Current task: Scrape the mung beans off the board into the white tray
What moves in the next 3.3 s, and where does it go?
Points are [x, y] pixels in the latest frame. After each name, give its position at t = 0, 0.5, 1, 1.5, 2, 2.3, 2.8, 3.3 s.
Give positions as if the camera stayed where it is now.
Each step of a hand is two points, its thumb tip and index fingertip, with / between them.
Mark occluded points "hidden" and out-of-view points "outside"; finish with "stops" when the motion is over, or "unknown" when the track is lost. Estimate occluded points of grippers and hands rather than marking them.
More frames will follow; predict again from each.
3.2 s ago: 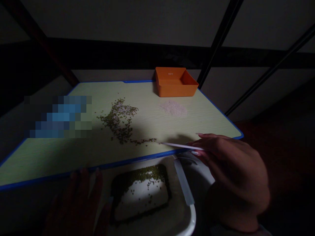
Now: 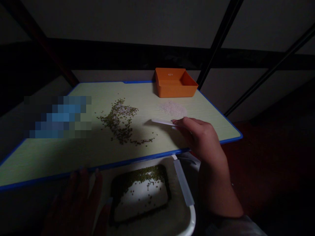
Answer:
white plastic scraper: [165, 123] [159, 150] [178, 151] [181, 152] [177, 162] [165, 163] [157, 164] [152, 158]
right hand: [177, 128]/[174, 130] [179, 155]/[174, 158] [199, 156]/[192, 158] [201, 158]/[194, 160] [200, 170]/[190, 171] [184, 170]/[179, 173] [178, 172]/[172, 170] [172, 166]/[169, 166]

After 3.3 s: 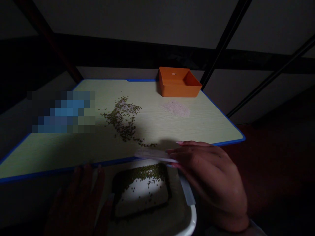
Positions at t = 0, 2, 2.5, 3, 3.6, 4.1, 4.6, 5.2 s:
white plastic scraper: [156, 155] [169, 130] [165, 143] [162, 129] [168, 145] [176, 142] [179, 145] [181, 141]
right hand: [176, 164]/[172, 164] [183, 137]/[178, 137] [184, 155]/[179, 153] [177, 136]/[173, 135] [189, 151]/[183, 152] [190, 147]/[188, 150] [193, 150]/[193, 155] [193, 148]/[193, 152]

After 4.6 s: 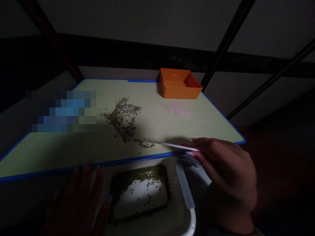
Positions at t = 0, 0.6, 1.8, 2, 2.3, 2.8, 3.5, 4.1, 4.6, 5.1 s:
white plastic scraper: [180, 147] [182, 143] [170, 164] [169, 161] [175, 152] [184, 145] [165, 145] [187, 154] [184, 150] [174, 158]
right hand: [194, 152]/[194, 157] [194, 150]/[194, 154] [196, 175]/[185, 169] [194, 176]/[181, 171] [196, 171]/[187, 165] [201, 156]/[198, 160] [185, 152]/[181, 155] [205, 164]/[201, 167] [199, 160]/[196, 162] [192, 167]/[186, 168]

